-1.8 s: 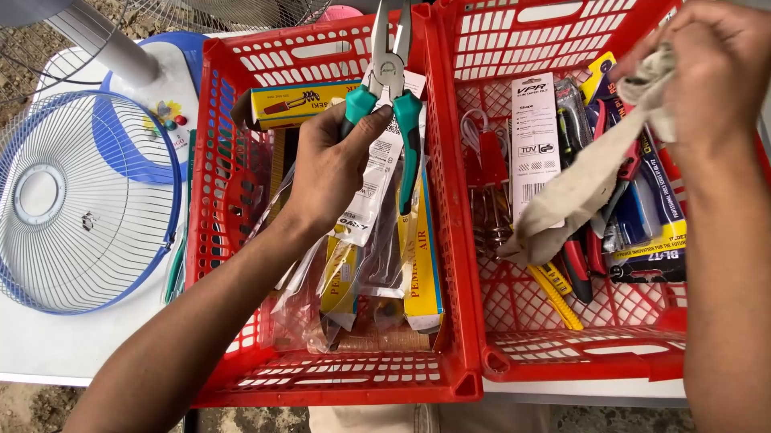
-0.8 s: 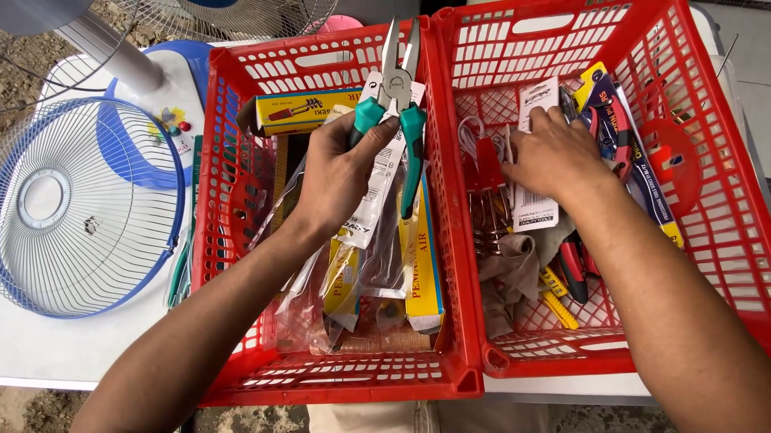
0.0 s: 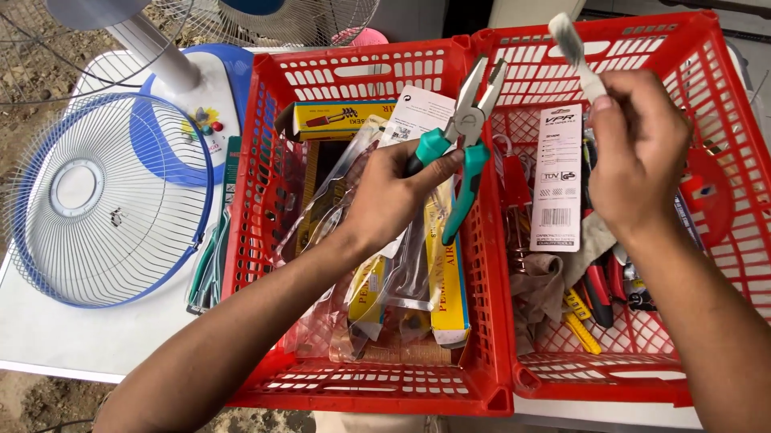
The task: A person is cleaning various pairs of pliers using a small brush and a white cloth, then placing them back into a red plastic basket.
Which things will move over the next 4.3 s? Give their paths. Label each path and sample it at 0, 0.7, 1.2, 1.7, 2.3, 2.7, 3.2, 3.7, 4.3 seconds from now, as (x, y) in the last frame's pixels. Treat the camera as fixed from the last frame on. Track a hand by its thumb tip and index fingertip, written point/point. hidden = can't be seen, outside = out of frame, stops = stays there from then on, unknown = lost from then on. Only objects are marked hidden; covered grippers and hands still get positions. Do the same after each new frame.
green-handled pliers: (460, 142) (465, 155) (451, 145) (454, 156) (449, 164) (450, 164) (455, 166) (464, 175) (445, 152)
white toothbrush: (593, 87) (557, 120) (570, 114) (511, 167) (543, 143) (529, 172) (511, 181) (518, 176) (584, 124)
left hand: (461, 158)/(454, 180) (485, 207)/(468, 197) (471, 182)/(441, 191) (475, 197)/(482, 167) (476, 197)/(454, 203) (473, 207)/(457, 205) (470, 207)/(464, 207) (480, 213)/(461, 212) (471, 182)/(459, 178)
right hand: (601, 100)/(593, 100) (568, 134)/(541, 127) (575, 126)/(554, 118) (515, 180)/(516, 152) (550, 153)/(553, 129) (534, 176)/(536, 155) (522, 189)/(521, 166) (525, 187)/(524, 160) (582, 144)/(587, 112)

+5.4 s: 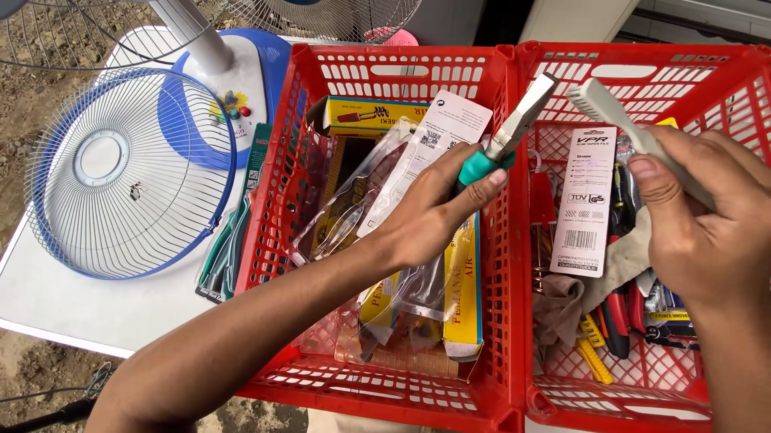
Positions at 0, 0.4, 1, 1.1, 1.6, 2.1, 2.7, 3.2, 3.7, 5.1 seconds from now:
green-handled pliers: (492, 156) (506, 163) (500, 145) (506, 153) (529, 202) (521, 200) (491, 158) (488, 159) stops
white toothbrush: (643, 143) (572, 179) (665, 125) (622, 130) (544, 197) (563, 164) (552, 174) (582, 154) (548, 181) (584, 152)
left hand: (495, 175)/(491, 194) (516, 200)/(492, 183) (499, 188)/(477, 162) (502, 198)/(481, 169) (520, 244)/(500, 207) (518, 222)/(524, 211) (490, 185)/(504, 152) (485, 183)/(482, 173) (485, 187)/(488, 168) (486, 187)/(486, 175)
right hand: (638, 157)/(647, 127) (573, 194)/(580, 161) (656, 146)/(665, 140) (618, 165)/(620, 163) (520, 211)/(525, 198) (565, 189)/(545, 173) (587, 188)/(575, 161) (625, 174)/(608, 147) (598, 195)/(567, 169) (611, 174)/(610, 142)

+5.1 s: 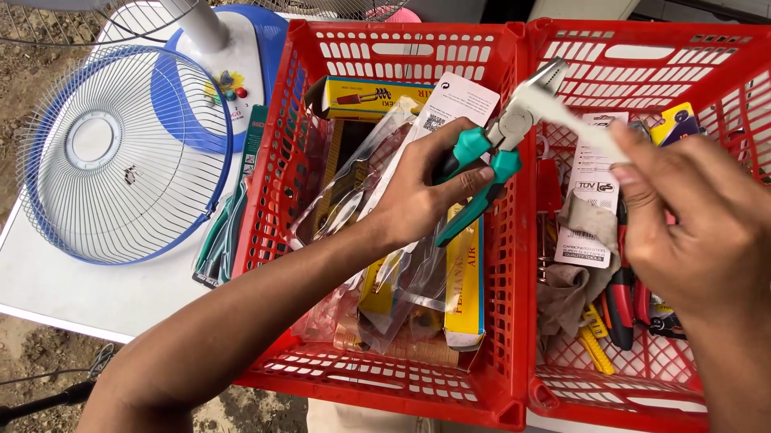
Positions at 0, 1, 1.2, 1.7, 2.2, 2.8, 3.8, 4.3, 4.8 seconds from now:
green-handled pliers: (493, 149) (490, 142) (490, 142) (491, 142) (490, 145) (503, 137) (528, 158) (498, 174) (485, 205)
white toothbrush: (596, 136) (593, 125) (581, 137) (578, 137) (578, 138) (641, 118) (607, 169) (704, 133) (609, 156)
left hand: (491, 172)/(492, 160) (484, 163)/(482, 157) (483, 164)/(486, 153) (485, 162)/(484, 156) (486, 164)/(485, 157) (503, 163)/(492, 153) (522, 172)/(463, 176) (498, 170)/(434, 177) (485, 206)/(433, 203)
right hand: (624, 160)/(625, 126) (611, 146)/(614, 113) (601, 154)/(599, 124) (595, 157)/(598, 129) (596, 154)/(598, 131) (640, 145)/(646, 143) (531, 217)/(579, 196) (679, 168)/(642, 160) (612, 172)/(590, 134)

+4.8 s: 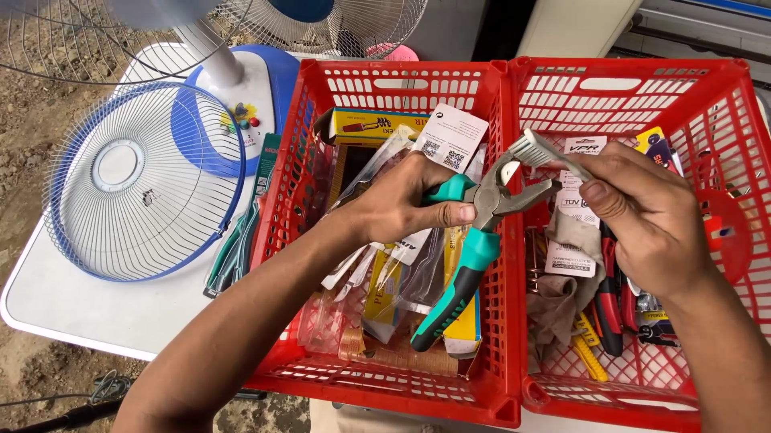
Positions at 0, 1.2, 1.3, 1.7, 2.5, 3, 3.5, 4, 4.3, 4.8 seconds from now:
green-handled pliers: (475, 216) (477, 216) (479, 194) (474, 160) (462, 139) (471, 134) (476, 121) (481, 129) (453, 106) (474, 128)
white toothbrush: (582, 173) (581, 179) (635, 133) (608, 169) (592, 146) (540, 171) (547, 166) (625, 131) (555, 173) (524, 173)
left hand: (475, 217)/(429, 216) (478, 219)/(423, 212) (479, 198)/(416, 190) (474, 173)/(425, 164) (462, 151)/(428, 158) (474, 156)/(437, 158) (452, 129)/(425, 170) (450, 129)/(430, 172) (420, 110)/(418, 156) (446, 136)/(437, 180)
right hand: (585, 187)/(565, 154) (588, 194)/(581, 158) (634, 153)/(637, 123) (617, 178)/(614, 142) (603, 169)/(608, 130) (552, 196)/(553, 158) (562, 186)/(561, 148) (637, 152)/(646, 115) (569, 191)/(573, 192) (541, 195)/(534, 168)

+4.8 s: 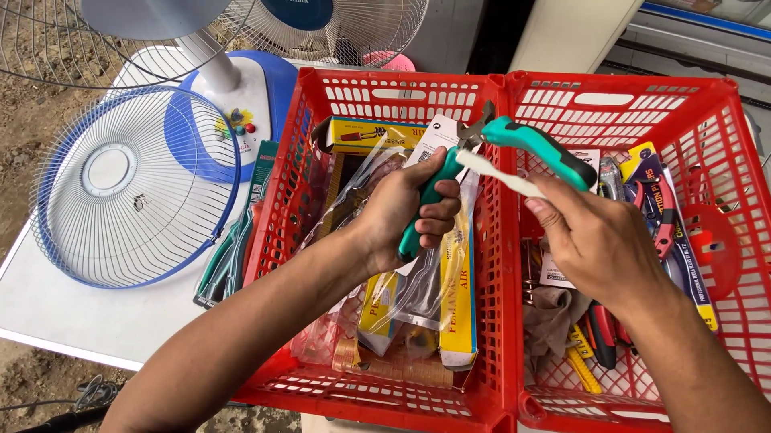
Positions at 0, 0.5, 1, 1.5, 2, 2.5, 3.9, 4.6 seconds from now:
green-handled pliers: (473, 141) (472, 139) (461, 119) (502, 149) (497, 167) (490, 161) (488, 165) (480, 162)
white toothbrush: (522, 185) (517, 184) (533, 180) (600, 156) (570, 177) (576, 175) (565, 189) (596, 160)
left hand: (445, 148)/(436, 192) (442, 148)/(436, 193) (427, 129)/(427, 181) (477, 167)/(496, 180) (483, 178)/(496, 175) (489, 187)/(478, 201) (491, 195)/(477, 192) (486, 183)/(478, 200)
right hand: (538, 207)/(531, 181) (528, 204)/(529, 176) (548, 201)/(544, 175) (537, 201)/(555, 168) (502, 231)/(542, 227) (579, 195)/(583, 193) (574, 201)/(579, 179) (608, 181)/(606, 169)

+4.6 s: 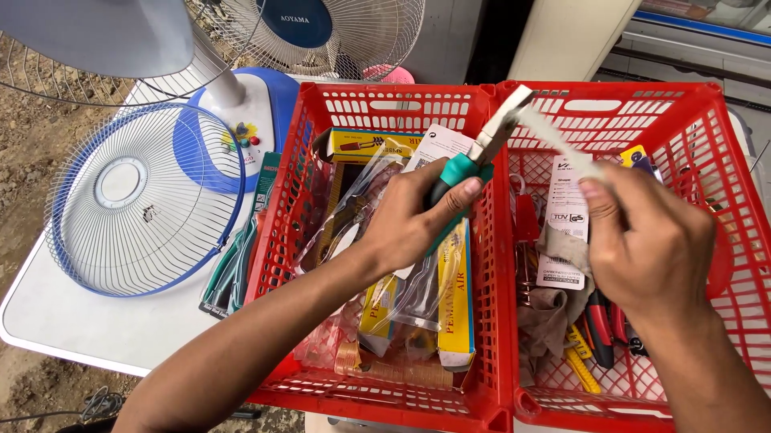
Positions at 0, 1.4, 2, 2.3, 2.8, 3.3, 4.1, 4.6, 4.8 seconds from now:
green-handled pliers: (470, 166) (448, 193) (437, 172) (437, 174) (457, 208) (391, 134) (482, 210) (485, 203) (487, 216)
white toothbrush: (582, 162) (533, 198) (605, 194) (562, 216) hidden hidden hidden hidden hidden
off-white cloth: (551, 300) (551, 300) (551, 300) (551, 300) (567, 250) (530, 222) (554, 228) (517, 226) (531, 214)
left hand: (474, 185)/(470, 203) (441, 233)/(444, 219) (440, 196)/(438, 192) (443, 195)/(443, 186) (455, 248)/(509, 187) (410, 146)/(418, 130) (494, 225)/(480, 208) (497, 228)/(487, 197) (497, 237)/(490, 209)
right hand: (593, 181)/(592, 171) (540, 212)/(549, 194) (604, 209)/(617, 188) (614, 261)/(594, 271) (560, 187)/(571, 176) (564, 260)/(541, 252) (560, 193)/(554, 182) (523, 221)/(519, 221) (537, 207)/(537, 212)

